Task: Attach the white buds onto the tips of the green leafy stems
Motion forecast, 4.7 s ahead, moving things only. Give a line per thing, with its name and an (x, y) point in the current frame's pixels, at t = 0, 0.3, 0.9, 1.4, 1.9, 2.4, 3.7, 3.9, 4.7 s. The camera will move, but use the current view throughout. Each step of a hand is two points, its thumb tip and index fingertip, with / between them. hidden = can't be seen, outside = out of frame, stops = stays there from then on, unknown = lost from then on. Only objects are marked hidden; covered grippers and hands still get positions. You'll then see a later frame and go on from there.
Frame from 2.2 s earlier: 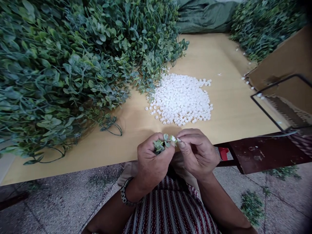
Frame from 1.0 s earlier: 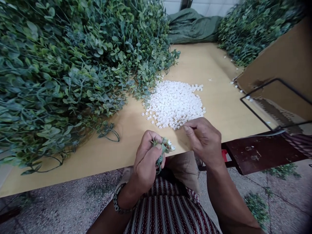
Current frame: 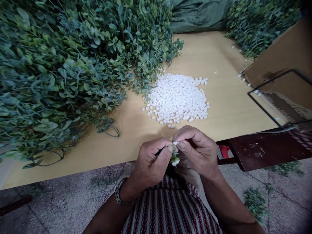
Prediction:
green leafy sprig: (174, 156) (174, 156) (174, 157) (173, 157) (174, 155) (173, 154) (166, 143) stops
small white bud: (175, 163) (173, 164) (173, 166) (173, 165) (176, 162) (175, 161) (173, 144) (173, 144) (175, 144)
small white bud: (175, 143) (175, 143) (175, 143) (174, 142) (172, 142) (171, 143) (161, 131) (161, 131) (163, 134)
left hand: (173, 145)/(177, 158) (171, 147)/(175, 161) (170, 149)/(170, 163) (168, 147)/(170, 161) (170, 146)/(170, 161) (172, 143)/(170, 160) (161, 135)/(166, 140) (161, 135)/(167, 140) (162, 138)/(169, 142)
right hand: (176, 142)/(176, 146) (177, 144)/(176, 146) (177, 145)/(175, 146) (175, 146)/(174, 144) (174, 146)/(172, 143) (174, 150)/(170, 144) (171, 147)/(174, 149) (170, 147)/(173, 149) (172, 144)/(173, 146)

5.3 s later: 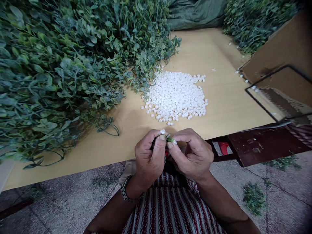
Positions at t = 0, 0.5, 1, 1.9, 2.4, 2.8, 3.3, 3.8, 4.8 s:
green leafy sprig with looped stem: (107, 125) (107, 125) (105, 128) (137, 134) (145, 131) (153, 133) (161, 135) (158, 135) (157, 135)
small white bud: hidden hidden hidden hidden hidden (179, 130) (174, 134) stops
left hand: (164, 135)/(169, 140) (180, 160)/(184, 160) (173, 198)/(174, 192) (140, 131)/(136, 131) (155, 130)/(152, 127) (162, 134)/(157, 136) (169, 138)/(169, 135) (168, 134)/(165, 136) (163, 136)/(162, 131)
right hand: (171, 143)/(172, 143) (195, 142)/(195, 135) (118, 133)/(118, 134) (158, 148)/(155, 150) (175, 126)/(171, 129) (181, 131)/(182, 134) (174, 135)/(174, 137) stops

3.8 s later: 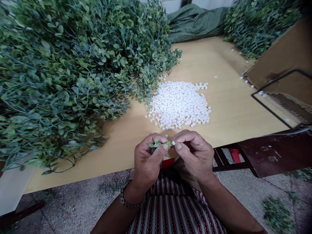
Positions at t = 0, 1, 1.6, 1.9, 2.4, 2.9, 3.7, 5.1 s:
left hand: (170, 144)/(167, 146) (166, 145)/(165, 140) (166, 144)/(167, 144) (169, 146)/(168, 144) (171, 144)/(167, 144) (170, 144)/(166, 145) (167, 147)/(169, 149) (170, 147)/(172, 150)
right hand: (175, 144)/(175, 146) (176, 144)/(176, 146) (172, 150)/(171, 151) (173, 152)/(173, 151) (177, 141)/(178, 144) (176, 140)/(176, 143) (176, 143)/(175, 146) (176, 144)/(175, 147)

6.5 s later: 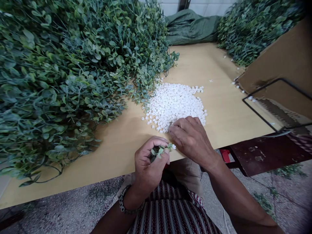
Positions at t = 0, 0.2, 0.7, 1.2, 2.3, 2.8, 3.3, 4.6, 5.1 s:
green leafy sprig with looped stem: (161, 151) (160, 150) (159, 151) (167, 155) (170, 161) (170, 162) (167, 156) (156, 152) (160, 154)
small white bud: (174, 147) (173, 147) (172, 147) (180, 155) (181, 157) (180, 157) (179, 149) hidden (176, 148)
left hand: (167, 148)/(168, 150) (166, 148)/(167, 149) (165, 148)/(167, 150) (174, 154)/(176, 158) (175, 158)/(182, 159) (171, 159)/(180, 158) (170, 156)/(178, 149) (171, 150)/(168, 149) (169, 152)/(171, 143)
right hand: (174, 130)/(171, 133) (177, 136)/(173, 139) (176, 137)/(177, 143) (181, 153)/(178, 156) (182, 156)/(179, 158) (181, 156)/(179, 158) (182, 148)/(181, 152) (170, 158)/(167, 158) (176, 157)/(172, 156)

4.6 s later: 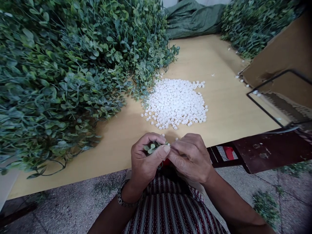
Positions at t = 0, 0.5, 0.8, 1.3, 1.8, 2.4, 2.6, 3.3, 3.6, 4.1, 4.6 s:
green leafy sprig with looped stem: (154, 148) (158, 149) (158, 148) (154, 143) (154, 145) (170, 147) (173, 146) (173, 145) (171, 145) (168, 145) (167, 147)
small white bud: hidden (173, 143) (171, 144) (167, 137) (167, 138) (184, 146) (186, 145) (186, 147) (185, 147) hidden hidden
small white bud: (176, 138) (176, 138) (176, 138) (176, 138) (175, 139) (187, 138) (186, 138) (184, 139) (182, 139) (178, 141) (178, 141)
left hand: (168, 145)/(165, 145) (167, 148)/(169, 139) (165, 146)/(170, 147) (161, 139)/(162, 140) (159, 140)/(162, 143) (178, 146)/(179, 153) (182, 144)/(182, 152) (181, 144)/(182, 152) (179, 145)/(181, 154) (176, 144)/(178, 153) (174, 146)/(175, 154)
right hand: (168, 153)/(164, 154) (174, 152)/(169, 151) (171, 151)/(166, 153) (186, 137)/(184, 138) (178, 139)/(176, 143) (187, 137)/(190, 141) (187, 137)/(189, 141) (186, 138)/(188, 142) (184, 139)/(187, 142) (180, 142)/(182, 146) (181, 144)/(179, 145)

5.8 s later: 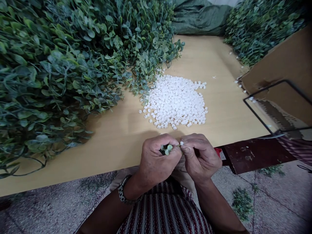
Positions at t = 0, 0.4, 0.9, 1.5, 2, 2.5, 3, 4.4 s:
green leafy sprig with looped stem: (168, 150) (168, 150) (169, 147) (171, 157) (152, 151) (160, 154) (176, 157) (174, 163)
small white bud: hidden hidden hidden hidden (162, 152) (170, 159) (186, 165) (178, 175)
small white bud: (182, 143) (181, 143) (181, 142) (171, 145) (161, 148) (168, 154) (184, 158) (177, 165)
small white bud: hidden hidden hidden hidden (162, 135) (168, 143) (181, 143) (178, 146)
left hand: (175, 147)/(179, 156) (175, 147)/(180, 155) (177, 145)/(181, 152) (179, 157)/(184, 160) (149, 148)/(153, 151) (156, 149)/(161, 154) (175, 150)/(181, 156) (169, 153)/(175, 164)
right hand: (183, 146)/(183, 147) (181, 146)/(182, 148) (183, 148)/(182, 146) (186, 152)/(185, 157) (169, 137)/(162, 135) (170, 141)/(172, 146) (181, 144)/(184, 146) (178, 149)/(178, 151)

